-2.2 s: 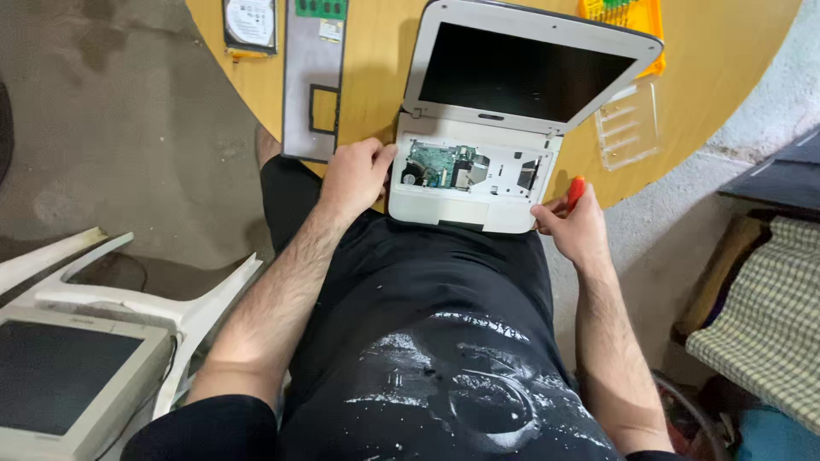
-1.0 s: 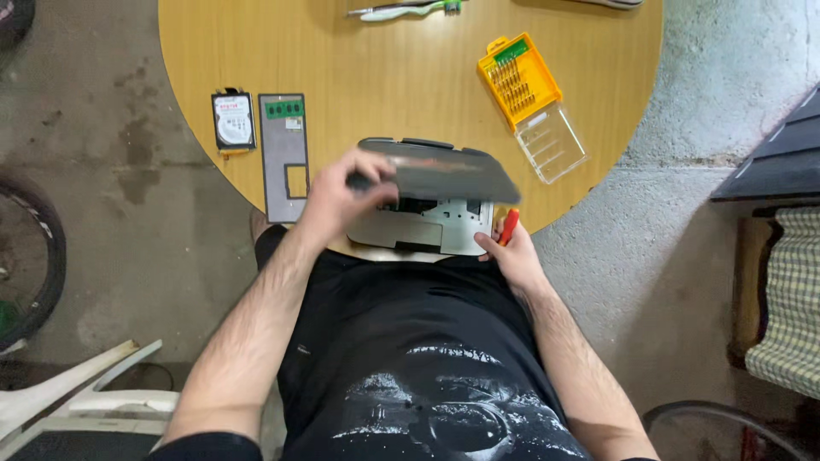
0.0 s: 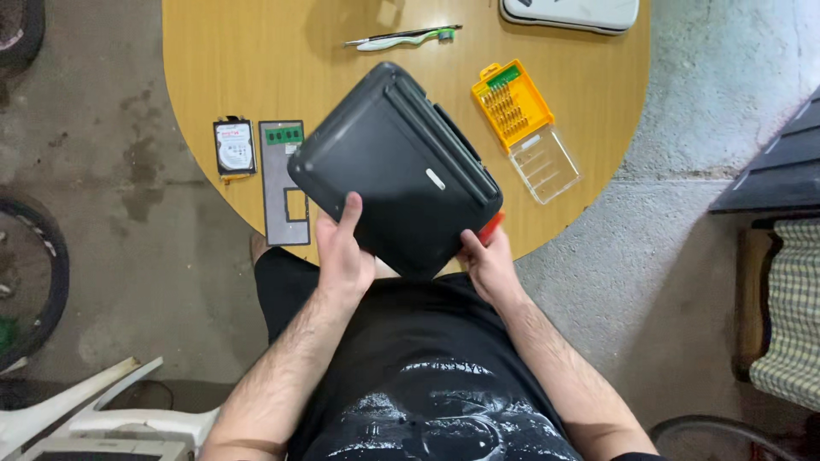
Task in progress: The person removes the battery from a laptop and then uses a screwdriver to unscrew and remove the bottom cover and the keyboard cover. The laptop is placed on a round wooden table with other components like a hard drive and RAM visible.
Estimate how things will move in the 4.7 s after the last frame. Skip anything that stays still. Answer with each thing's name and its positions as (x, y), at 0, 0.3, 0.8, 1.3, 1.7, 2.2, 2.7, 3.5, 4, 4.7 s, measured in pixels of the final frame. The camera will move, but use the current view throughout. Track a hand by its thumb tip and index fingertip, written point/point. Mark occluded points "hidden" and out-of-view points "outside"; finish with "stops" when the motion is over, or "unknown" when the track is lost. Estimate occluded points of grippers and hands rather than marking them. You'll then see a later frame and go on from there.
small black and white laptop: (395, 170) (409, 213) (420, 226) stops
orange-red screwdriver: (489, 229) (508, 226) (513, 205) (468, 188) (478, 190) (478, 196) (481, 195) (493, 204) (484, 189) (503, 202)
long black laptop battery: (439, 138) (423, 172) (416, 186) (420, 185) (426, 185) (422, 186) stops
left hand: (355, 193)/(345, 177) (352, 229)/(345, 211) (382, 262)/(351, 265) (412, 216)/(394, 180) (419, 203)/(415, 173) (420, 193)/(432, 178) (415, 192)/(422, 179) (437, 208)/(434, 157) (435, 205)/(441, 155) (435, 206)/(436, 161)
right hand: (457, 225)/(470, 222) (474, 231)/(502, 226) (476, 217)/(508, 215) (431, 205)/(470, 189) (436, 205)/(473, 193) (436, 207)/(474, 189) (439, 205)/(477, 189) (462, 209)/(486, 181) (458, 197)/(480, 181) (483, 201)/(491, 202)

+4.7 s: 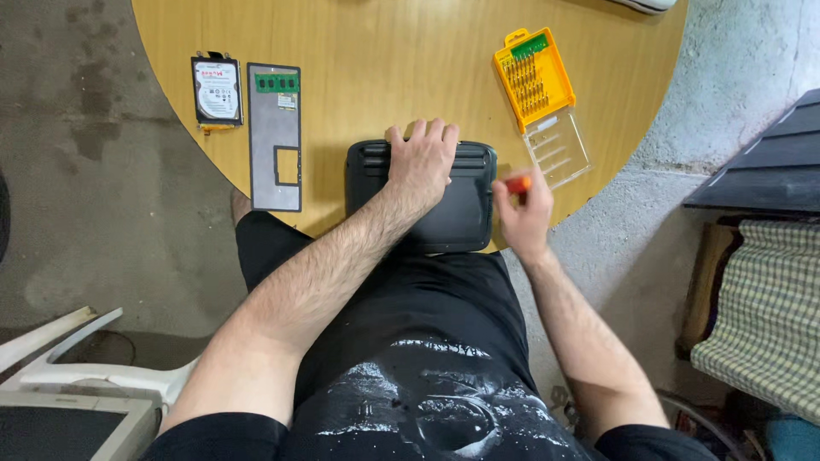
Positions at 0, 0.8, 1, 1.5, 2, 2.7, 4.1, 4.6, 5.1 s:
orange-red screwdriver: (516, 186) (472, 211) (469, 211) (472, 210) (525, 173) (455, 169) (461, 239) (449, 237) (441, 217)
long black laptop battery: (424, 158) (423, 156) (425, 157) (425, 158) (437, 146) (378, 188) (267, 24) (245, 16) (251, 20)
left hand: (442, 180)/(449, 132) (446, 180)/(454, 146) (444, 181)/(454, 146) (446, 173)/(456, 146) (441, 145)/(446, 145) (363, 226)/(349, 188) (261, 51)/(252, 5) (258, 43)/(253, 2) (384, 189)/(356, 151)
right hand: (497, 182)/(503, 184) (464, 202)/(469, 209) (463, 201)/(465, 210) (465, 202)/(468, 207) (507, 152)/(514, 128) (423, 168)/(424, 178) (447, 228)/(448, 221) (439, 223)/(444, 218) (430, 229)/(447, 202)

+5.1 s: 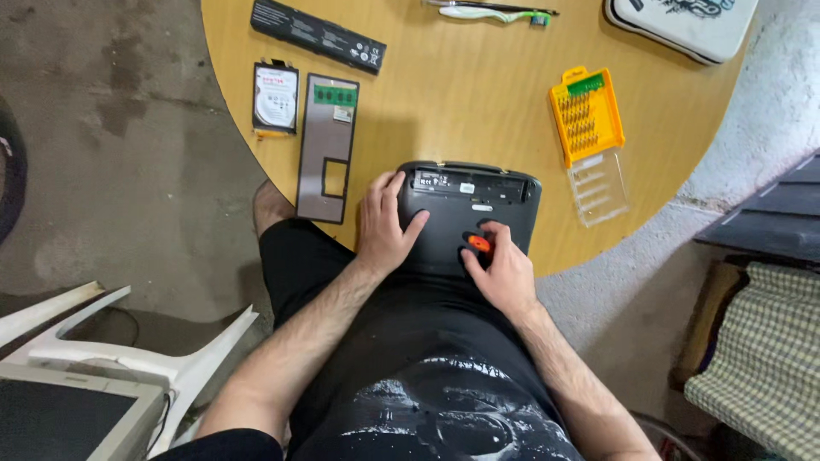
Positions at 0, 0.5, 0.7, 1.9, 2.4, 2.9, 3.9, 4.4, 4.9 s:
orange-red screwdriver: (478, 243) (551, 229) (552, 217) (491, 186) (474, 197) (496, 183) (497, 181) (493, 190) (514, 188)
left hand: (426, 212)/(403, 172) (437, 221)/(402, 169) (435, 221)/(409, 166) (433, 216)/(428, 185) (434, 216)/(428, 184) (430, 217)/(428, 185) (492, 187)/(497, 149) (486, 196)/(491, 148) (480, 195)/(494, 137)
right hand: (466, 254)/(485, 229) (521, 231)/(544, 230) (544, 209)/(538, 210) (476, 185)/(499, 182) (465, 197)/(465, 186) (498, 185)/(503, 173) (502, 187)/(511, 175) (484, 195)/(501, 162) (525, 186)/(520, 176)

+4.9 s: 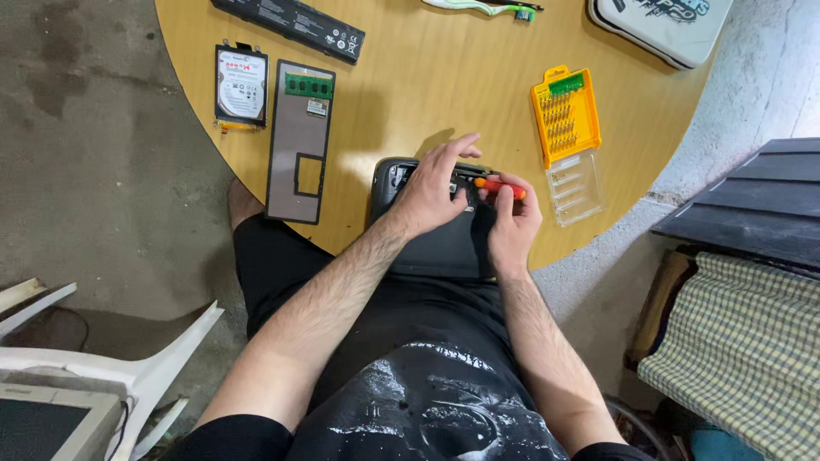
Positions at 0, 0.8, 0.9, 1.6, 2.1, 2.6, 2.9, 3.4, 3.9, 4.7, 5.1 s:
orange-red screwdriver: (496, 187) (618, 186) (613, 180) (587, 196) (535, 201) (531, 201) (525, 197) (531, 198) (543, 196) (533, 191) (528, 195)
left hand: (462, 194)/(478, 135) (462, 192)/(480, 173) (461, 191)/(479, 175) (442, 163)/(451, 143) (483, 218)/(490, 175) (480, 219)/(489, 174) (483, 215)/(493, 172) (500, 199)/(525, 161) (523, 205)/(545, 175) (518, 200)/(540, 166) (516, 202)/(532, 169)
right hand: (507, 185)/(502, 175) (595, 177)/(609, 176) (591, 174)/(604, 170) (568, 186)/(575, 183) (519, 191)/(531, 190) (512, 192)/(524, 192) (508, 193)/(525, 187) (520, 196)/(538, 192) (533, 191)/(555, 174) (534, 191)/(539, 180) (544, 194)/(525, 195)

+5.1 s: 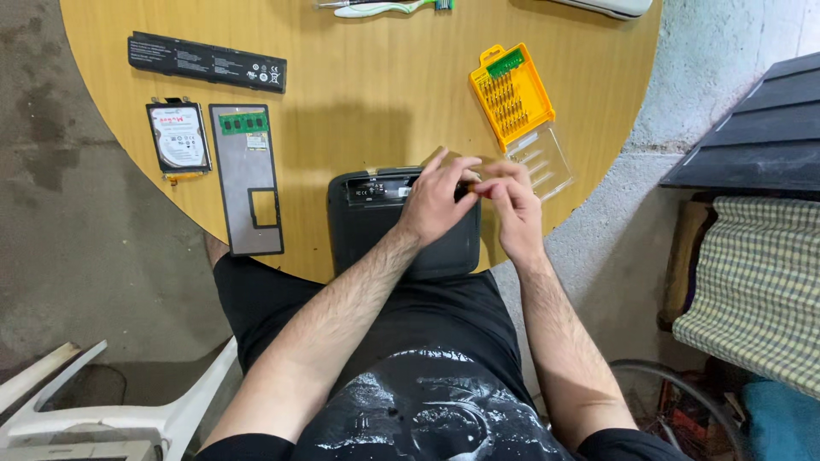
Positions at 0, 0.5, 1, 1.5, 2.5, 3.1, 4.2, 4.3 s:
orange-red screwdriver: (479, 187) (483, 190) (482, 189) (495, 192) (497, 192) (581, 167) (554, 170) (559, 169)
right hand: (494, 182)/(477, 187) (475, 189)/(483, 180) (487, 186)/(480, 171) (488, 185)/(487, 180) (494, 184)/(494, 184) (552, 162)/(576, 157) (530, 166)/(539, 165) (539, 165)/(544, 166)

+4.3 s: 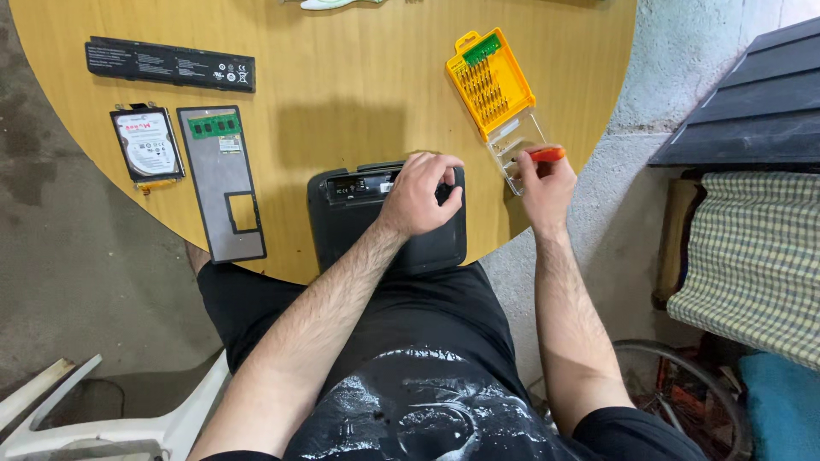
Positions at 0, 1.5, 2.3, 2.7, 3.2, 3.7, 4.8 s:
orange-red screwdriver: (542, 156) (417, 182) (388, 188) (369, 187) (373, 187) (380, 187) (380, 187)
left hand: (460, 187)/(463, 165) (343, 216)/(308, 177) (351, 215)/(315, 184) (350, 216)/(317, 186) (356, 212)/(326, 175) (389, 182)/(366, 148) (383, 188)/(368, 151)
right hand: (521, 153)/(527, 154) (398, 188)/(418, 164) (369, 190)/(383, 178) (363, 187)/(368, 169) (369, 185)/(362, 172) (373, 188)/(363, 172) (373, 189)/(365, 180)

